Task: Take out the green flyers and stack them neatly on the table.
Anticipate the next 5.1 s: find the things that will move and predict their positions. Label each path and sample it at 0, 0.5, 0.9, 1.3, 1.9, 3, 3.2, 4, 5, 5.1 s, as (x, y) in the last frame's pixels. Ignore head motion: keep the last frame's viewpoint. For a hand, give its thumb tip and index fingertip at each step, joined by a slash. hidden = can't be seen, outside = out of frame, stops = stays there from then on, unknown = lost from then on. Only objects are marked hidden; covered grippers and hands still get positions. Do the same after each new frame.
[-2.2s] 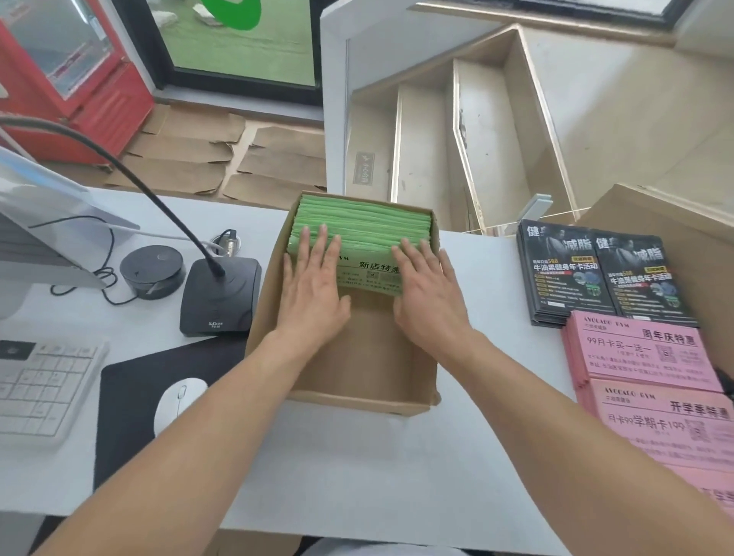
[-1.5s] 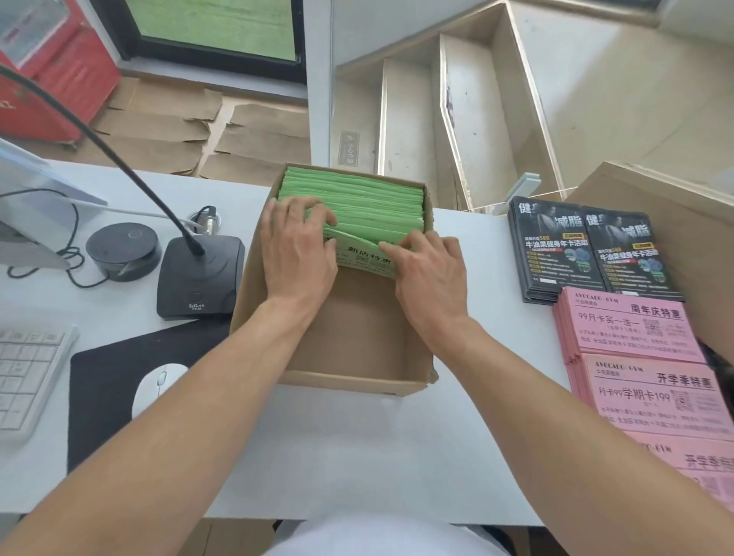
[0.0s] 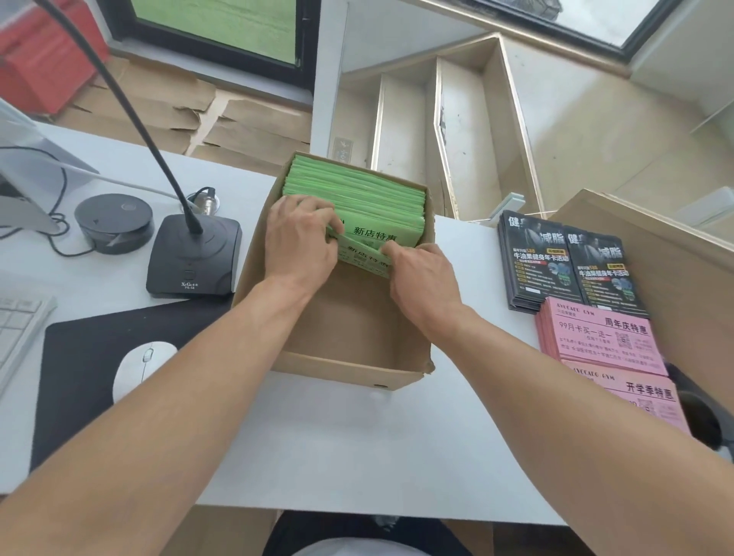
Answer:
bundle of green flyers: (358, 251) (444, 253) (550, 383) (510, 388) (490, 338) (488, 330) stops
bundle of green flyers: (362, 233) (362, 233) (362, 233) (362, 233) (362, 233) (362, 233) (362, 233) (349, 244) (346, 224) (353, 219)
left hand: (327, 239)/(336, 231) (403, 249)/(395, 236) (514, 384)/(515, 385) (474, 395)/(479, 391) (447, 327)/(443, 316) (466, 342)/(443, 300) (473, 345)/(453, 305) (339, 271)/(318, 244) (314, 222)/(300, 212) (318, 196)/(276, 163)
right hand: (409, 267)/(386, 250) (514, 267)/(502, 248) (594, 390)/(595, 379) (566, 400)/(557, 388) (540, 361)/(517, 313) (510, 369)/(495, 342) (512, 367)/(494, 338) (395, 255)/(387, 202) (396, 258)/(376, 232) (418, 242)/(394, 219)

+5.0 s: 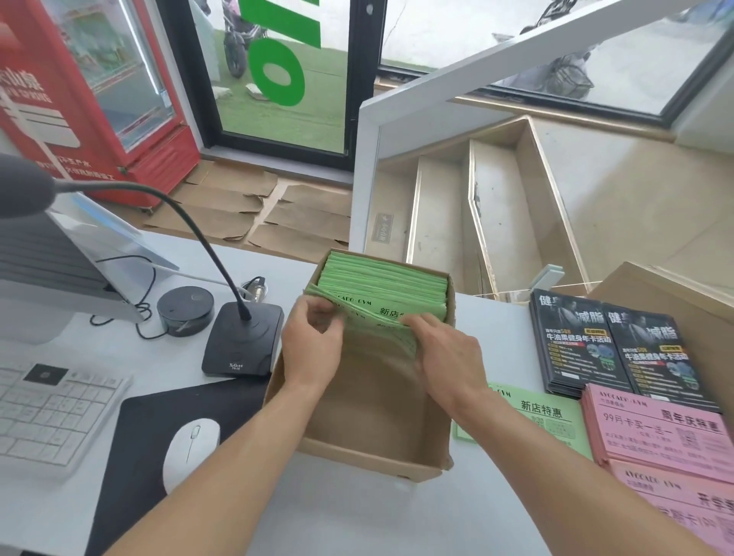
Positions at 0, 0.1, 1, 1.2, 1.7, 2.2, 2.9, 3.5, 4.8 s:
bundle of green flyers: (369, 315) (372, 314) (529, 506) (530, 499) (545, 500) (551, 436) (524, 416) stops
bundle of green flyers: (384, 304) (384, 304) (384, 304) (384, 304) (384, 304) (384, 304) (384, 304) (384, 304) (373, 316)
left hand: (342, 312)/(329, 305) (343, 296)/(308, 272) (500, 532)/(495, 507) (501, 506)/(502, 492) (510, 488)/(512, 477) (516, 401)/(519, 381) (490, 417)/(464, 363) (470, 430)/(497, 364) (360, 341)/(342, 303)
right hand: (418, 344)/(398, 320) (436, 332)/(413, 311) (588, 514)/(584, 503) (590, 503)/(576, 489) (600, 497)/(582, 483) (593, 423)/(579, 402) (557, 456)/(526, 408) (572, 455)/(537, 414) (420, 334)/(414, 290)

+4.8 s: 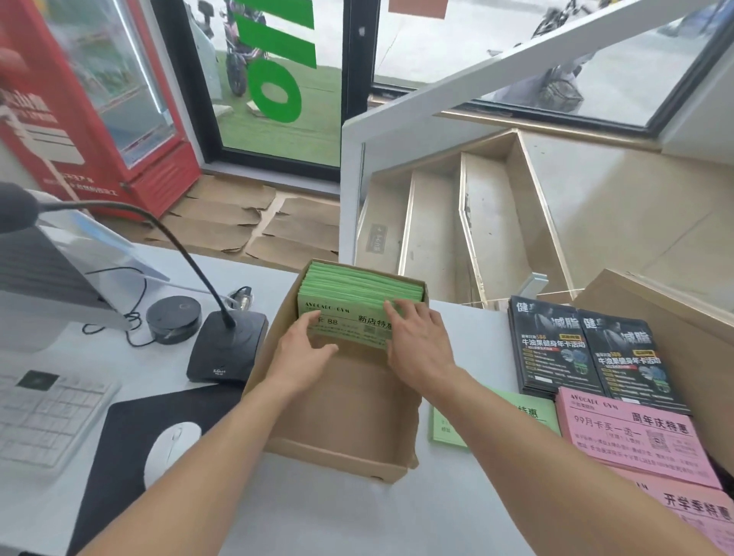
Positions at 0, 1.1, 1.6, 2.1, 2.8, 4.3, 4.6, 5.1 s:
bundle of green flyers: (350, 323) (362, 327) (367, 329) (525, 474) (522, 512) (495, 420) stops
left hand: (336, 346)/(321, 311) (360, 359)/(336, 313) (329, 312)/(291, 270) (476, 456)/(473, 453) (469, 497)/(486, 483) (469, 415)/(441, 379) (485, 428)/(461, 388) (422, 371)/(421, 342)
right hand: (393, 339)/(389, 298) (401, 354)/(386, 335) (434, 331)/(411, 314) (583, 478)/(566, 456) (582, 518)/(564, 489) (523, 456)/(505, 411) (525, 455)/(508, 413) (450, 372)/(442, 345)

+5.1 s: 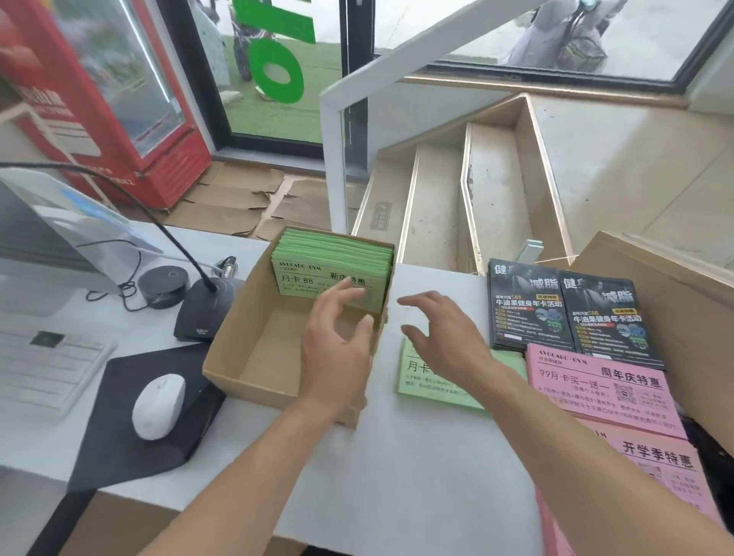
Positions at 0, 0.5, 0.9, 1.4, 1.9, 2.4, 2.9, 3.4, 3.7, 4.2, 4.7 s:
bundle of green flyers: (328, 282) (325, 282) (324, 281) (324, 281) (325, 282) (332, 281) (327, 257) (473, 439) (448, 459) (450, 459) (447, 451)
left hand: (368, 319)/(365, 292) (326, 299)/(311, 279) (333, 300)/(322, 284) (330, 300)/(318, 280) (332, 298)/(318, 276) (334, 302)/(322, 276) (298, 276)/(256, 240) (429, 441)/(439, 432) (422, 471)/(425, 451) (414, 450)/(416, 436) (418, 432)/(409, 423)
right hand: (405, 324)/(399, 300) (361, 300)/(359, 256) (368, 311)/(356, 282) (361, 299)/(344, 265) (355, 304)/(341, 263) (347, 298)/(336, 281) (386, 264)/(359, 240) (546, 452)/(521, 431) (521, 486)/(501, 457) (522, 471)/(503, 443) (509, 463)/(493, 424)

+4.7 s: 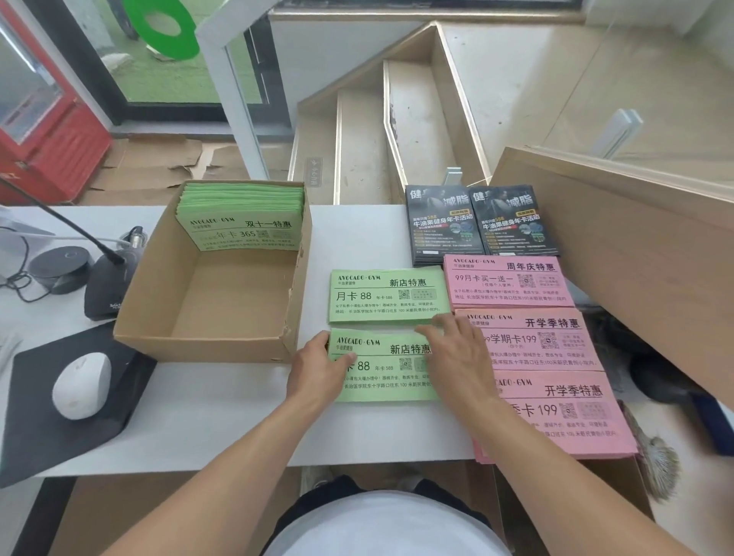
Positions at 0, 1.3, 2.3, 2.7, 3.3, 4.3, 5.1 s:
bundle of green flyers: (241, 229) (241, 229) (231, 226) (239, 231) (287, 313) (375, 416) (367, 405)
left hand: (353, 352)/(344, 346) (375, 372)/(335, 330) (240, 247)/(208, 205) (240, 254)/(231, 229) (244, 312)/(264, 285) (365, 442)/(356, 397) (362, 396)/(354, 380)
right hand: (437, 360)/(420, 330) (409, 381)/(401, 353) (270, 234)/(256, 203) (267, 245)/(259, 239) (337, 285)/(316, 284) (423, 437)/(407, 410) (390, 398)/(377, 376)

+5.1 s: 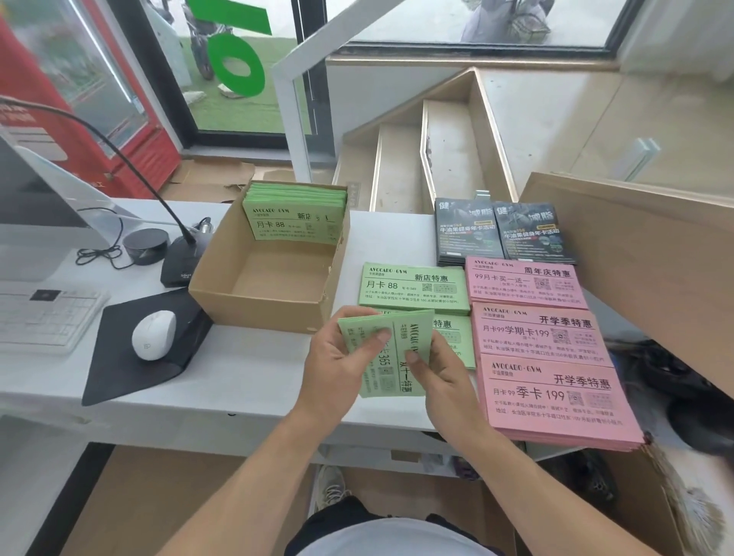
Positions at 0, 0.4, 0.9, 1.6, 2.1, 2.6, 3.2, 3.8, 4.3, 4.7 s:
bundle of green flyers: (388, 353) (382, 364) (416, 307) (408, 280) (411, 282) (410, 277) (364, 273) stops
bundle of green flyers: (294, 222) (294, 222) (294, 222) (294, 222) (294, 222) (294, 222) (294, 222) (286, 223) (285, 218) (320, 241)
left hand: (385, 332)/(380, 321) (377, 337)/(369, 333) (362, 293)/(368, 262) (369, 290)/(353, 261) (377, 292)/(359, 266) (392, 278)/(380, 240) (298, 239)/(278, 220) (308, 244)/(283, 217) (286, 219)/(255, 211) (303, 205)/(311, 197)
right hand: (408, 350)/(399, 329) (401, 366)/(394, 351) (455, 288)/(446, 284) (411, 280)/(408, 261) (421, 310)/(410, 275) (414, 302)/(411, 273) (313, 226)/(301, 197) (321, 222)/(310, 216) (318, 209)/(303, 197) (347, 262)/(340, 247)

